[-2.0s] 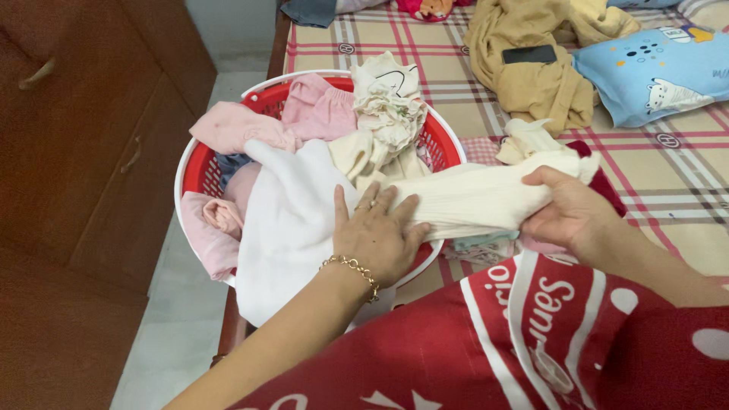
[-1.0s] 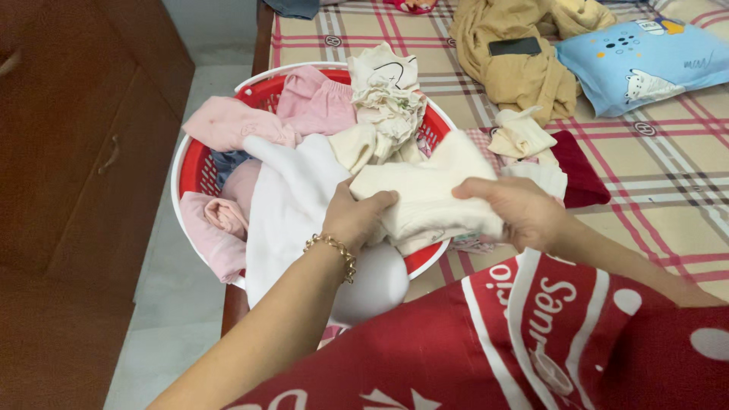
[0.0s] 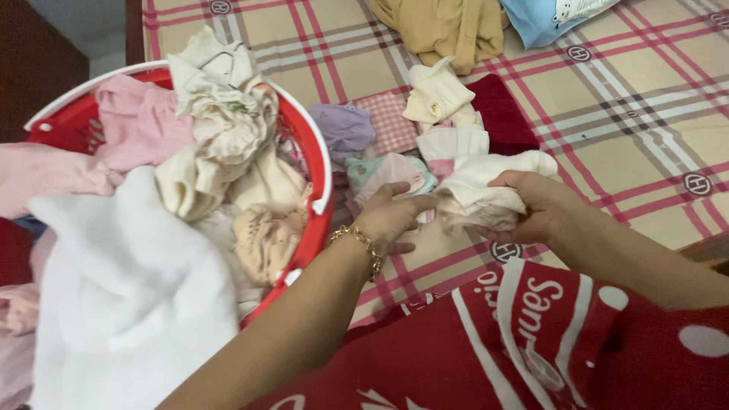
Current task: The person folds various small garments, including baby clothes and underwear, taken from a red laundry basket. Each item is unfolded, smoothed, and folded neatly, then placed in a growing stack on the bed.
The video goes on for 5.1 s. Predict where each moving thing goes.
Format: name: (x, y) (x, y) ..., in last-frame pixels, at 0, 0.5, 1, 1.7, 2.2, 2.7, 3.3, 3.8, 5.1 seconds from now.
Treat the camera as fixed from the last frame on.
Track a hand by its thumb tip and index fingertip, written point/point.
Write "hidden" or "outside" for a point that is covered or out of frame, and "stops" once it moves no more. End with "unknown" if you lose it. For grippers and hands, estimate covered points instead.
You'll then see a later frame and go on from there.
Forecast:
cream ribbed baby leggings: (490, 191) (521, 165) (533, 185) (533, 185) (533, 185) (533, 185) (533, 185) (533, 185) hidden
cream ribbed baby leggings: (211, 182) (211, 182) (209, 165) (95, 126) outside (183, 240) (197, 249) (185, 259) (470, 217)
left hand: (438, 199)/(408, 188) (463, 168)/(445, 167) (306, 126)/(291, 104) outside unknown
right hand: (489, 184)/(488, 186) (542, 172)/(546, 170) (505, 187)/(516, 173) (242, 170)/(226, 87) (204, 115)/(206, 96) (331, 156)/(345, 144) (362, 176)/(377, 171) (346, 146)/(353, 143) (465, 180)/(442, 180)

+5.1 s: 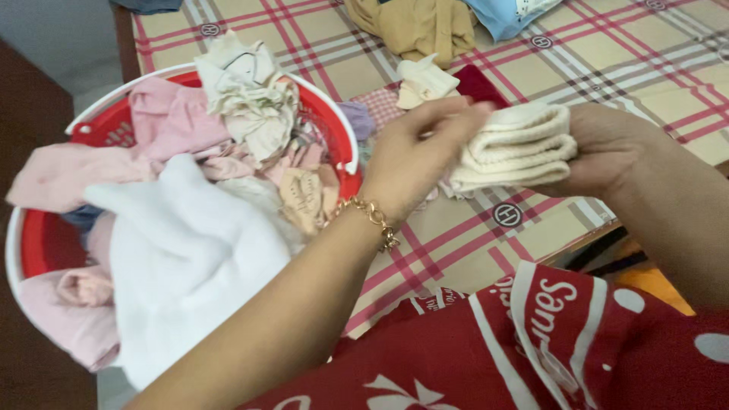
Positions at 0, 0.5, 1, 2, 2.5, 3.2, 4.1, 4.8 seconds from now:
cream ribbed baby leggings: (513, 146) (563, 140) (526, 150) (528, 116) (501, 84) (508, 88) stops
white cloth with pink trim: (194, 262) (194, 262) (194, 262) (194, 262) (194, 262) (194, 262) (271, 183) (282, 142)
left hand: (484, 112)/(455, 103) (495, 132)/(496, 136) (464, 152)/(453, 150) (476, 156)/(467, 158) (484, 158)/(472, 160) (361, 126)/(354, 113) (310, 224)/(282, 200) outside/(192, 207)
right hand: (509, 111)/(485, 120) (577, 123)/(560, 133) (551, 156)/(544, 158) (528, 122)/(528, 130) (489, 105)/(480, 88) (505, 151)/(495, 141) (253, 178)/(269, 189) (289, 51)/(259, 90)

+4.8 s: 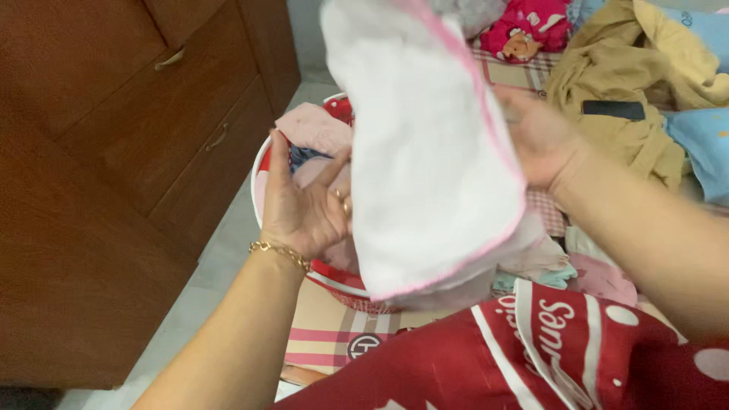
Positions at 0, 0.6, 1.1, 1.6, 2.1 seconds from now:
white cloth with pink trim: (427, 159) (445, 236) (400, 205) (411, 202) (406, 193)
left hand: (281, 132)/(377, 150) (414, 184)/(433, 191) (264, 176)/(272, 175) (365, 268)/(365, 215) (308, 155)/(314, 153)
right hand: (479, 97)/(444, 112) (450, 155)/(429, 164) (522, 202)/(521, 209) (522, 174)/(510, 188) (530, 111)/(525, 117)

